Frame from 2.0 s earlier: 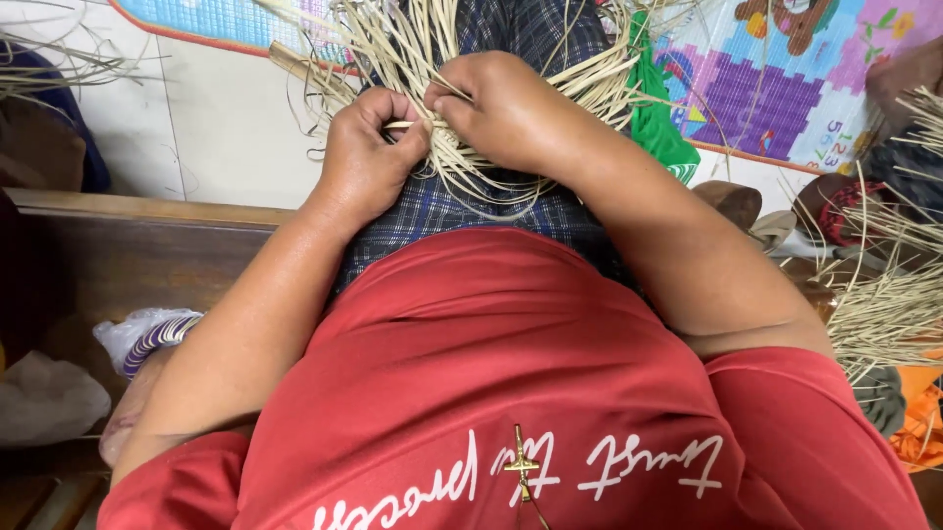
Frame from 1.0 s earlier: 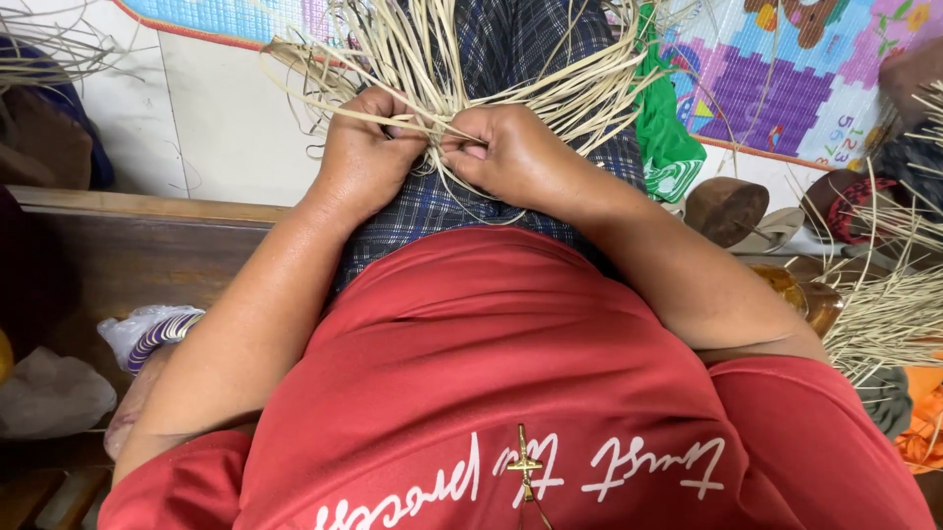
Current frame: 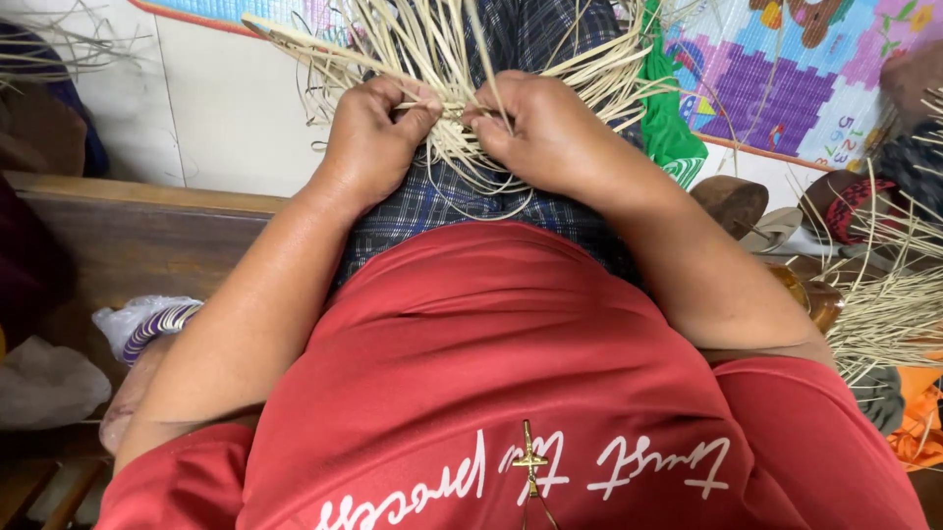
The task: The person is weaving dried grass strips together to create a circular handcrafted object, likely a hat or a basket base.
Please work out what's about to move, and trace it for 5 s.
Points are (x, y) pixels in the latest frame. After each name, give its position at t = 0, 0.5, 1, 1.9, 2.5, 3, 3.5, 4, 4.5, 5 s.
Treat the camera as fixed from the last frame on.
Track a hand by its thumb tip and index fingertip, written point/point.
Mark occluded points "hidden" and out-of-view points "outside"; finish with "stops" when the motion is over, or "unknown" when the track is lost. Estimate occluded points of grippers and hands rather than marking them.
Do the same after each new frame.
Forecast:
right hand: (483, 127)/(473, 125) (470, 131)/(476, 123) (488, 132)/(474, 128) (484, 132)/(480, 128) (462, 143)/(448, 106) (467, 166)/(453, 125) (467, 144)/(472, 151) (467, 162)/(465, 162) (469, 116)/(431, 95) (468, 113)/(427, 90)

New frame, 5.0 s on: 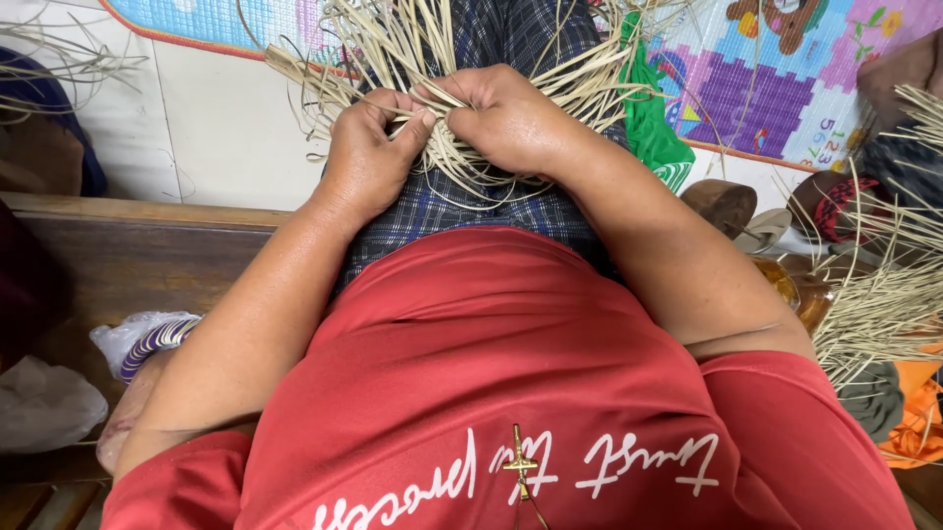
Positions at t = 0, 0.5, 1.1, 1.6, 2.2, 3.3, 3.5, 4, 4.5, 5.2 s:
left hand: (426, 120)/(421, 119) (420, 122)/(419, 131) (425, 125)/(418, 139) (425, 122)/(418, 129) (433, 122)/(424, 130) (429, 123)/(423, 127) (428, 125)/(424, 127) (426, 126)/(419, 128) stops
right hand: (456, 121)/(415, 100) (441, 114)/(404, 100) (453, 108)/(437, 111) (421, 114)/(434, 105) (448, 181)/(444, 185) (480, 149)/(486, 144) (477, 143)/(485, 142) (459, 170)/(472, 164) (462, 154)/(459, 148) (467, 129)/(432, 116)

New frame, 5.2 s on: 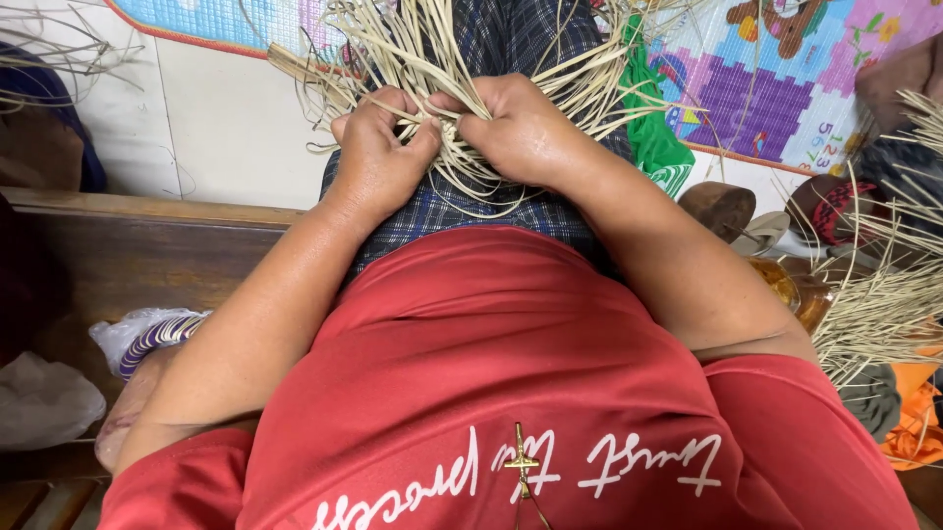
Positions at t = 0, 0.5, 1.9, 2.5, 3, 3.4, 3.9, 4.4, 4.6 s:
left hand: (430, 129)/(419, 122) (429, 131)/(423, 136) (439, 122)/(441, 137) (432, 122)/(434, 125) (428, 126)/(428, 130) (433, 117)/(432, 120) (437, 125)/(416, 134) (432, 125)/(428, 128) (429, 132)/(431, 121)
right hand: (469, 126)/(434, 113) (460, 94)/(442, 86) (451, 157)/(450, 152) (494, 147)/(478, 142) (479, 151)/(495, 146) (486, 152)/(486, 137) (451, 105)/(448, 82) (490, 123)/(496, 103) (478, 133)/(476, 122)

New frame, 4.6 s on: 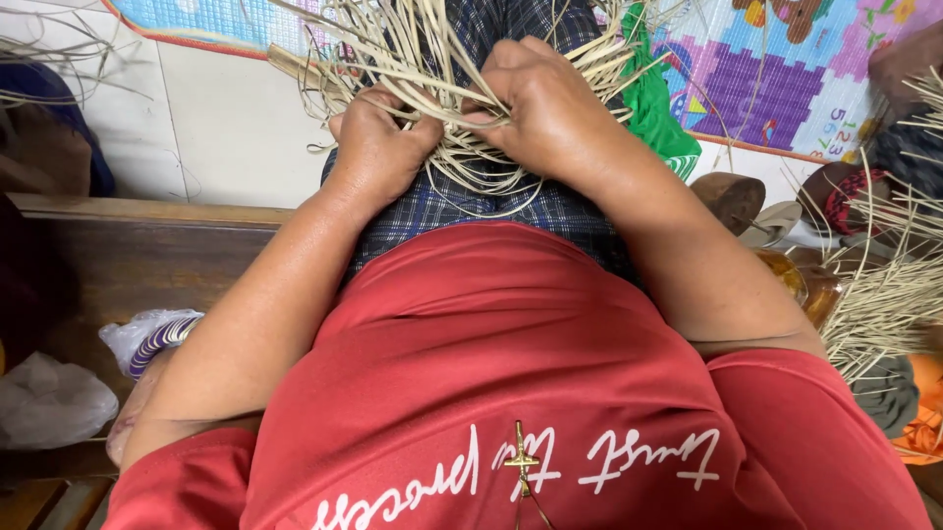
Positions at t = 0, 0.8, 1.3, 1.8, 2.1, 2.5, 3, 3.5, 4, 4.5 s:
partly woven bundle of dried grass strips: (451, 132) (459, 134) (459, 122) (472, 127) (458, 124) (462, 134) (458, 125) (453, 129) (432, 139) (423, 139)
left hand: (428, 123)/(430, 113) (446, 111)/(425, 114) (436, 117)/(425, 127) (444, 116)/(423, 137) (440, 116)/(429, 123) (454, 107)/(430, 124) (439, 106)/(431, 112) (436, 96)/(428, 110) (420, 61)/(419, 52) outside
right hand: (477, 123)/(475, 112) (467, 133)/(470, 136) (509, 88)/(506, 71) (530, 134)/(532, 128) (487, 129)/(485, 90) (484, 128)/(484, 126) (483, 130)/(480, 96) (454, 211)/(470, 102) (463, 174)/(459, 112) (475, 148)/(461, 116)

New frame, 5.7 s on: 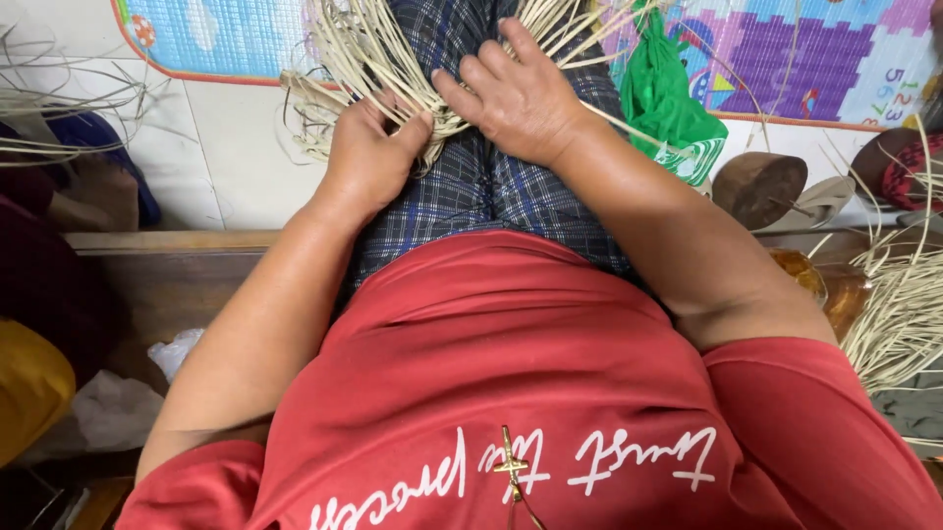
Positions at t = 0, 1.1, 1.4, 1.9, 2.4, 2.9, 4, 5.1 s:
partly woven bundle of dried grass strips: (435, 121) (437, 120) (440, 121) (439, 124) (439, 119) (446, 111) (446, 133) (446, 167)
left hand: (423, 122)/(423, 121) (425, 112)/(427, 105) (427, 105)/(428, 109) (422, 98)/(425, 107) (421, 101)/(421, 106) (422, 99)/(424, 103) (443, 104)/(419, 116) (448, 122)/(412, 121)
right hand: (466, 87)/(441, 66) (450, 105)/(452, 96) (451, 104)/(453, 100) (458, 109)/(458, 110) (456, 112)/(455, 111) (448, 163)/(462, 61) (485, 120)/(490, 123) (483, 215)/(492, 188)

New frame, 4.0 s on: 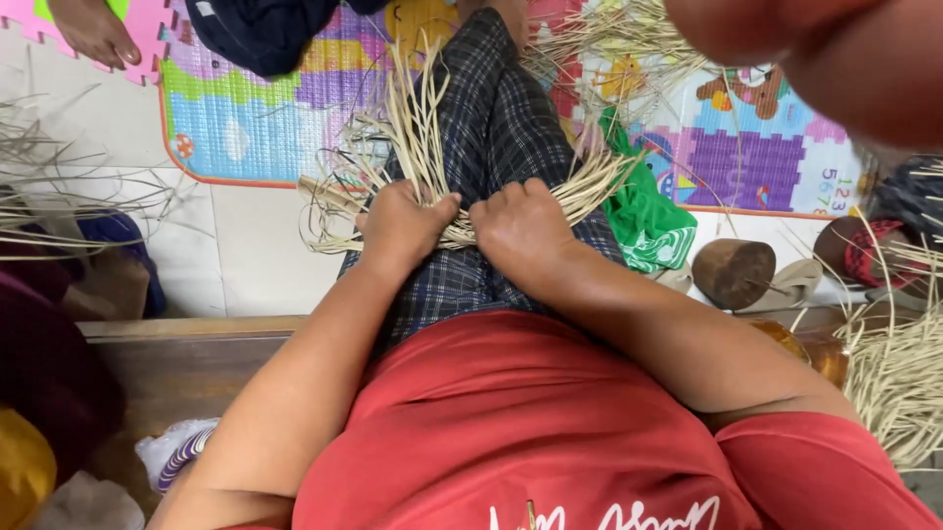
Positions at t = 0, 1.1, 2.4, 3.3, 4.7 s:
partly woven bundle of dried grass strips: (457, 224) (455, 252) (447, 241) (409, 294) (386, 358)
left hand: (454, 201)/(433, 210) (457, 215)/(426, 213) (445, 224)/(412, 233) (400, 267)/(382, 270) (400, 249)/(386, 238)
right hand: (490, 213)/(495, 215) (489, 294)/(497, 270) (607, 279)/(620, 281) (573, 135)/(560, 116) (540, 153)/(537, 150)

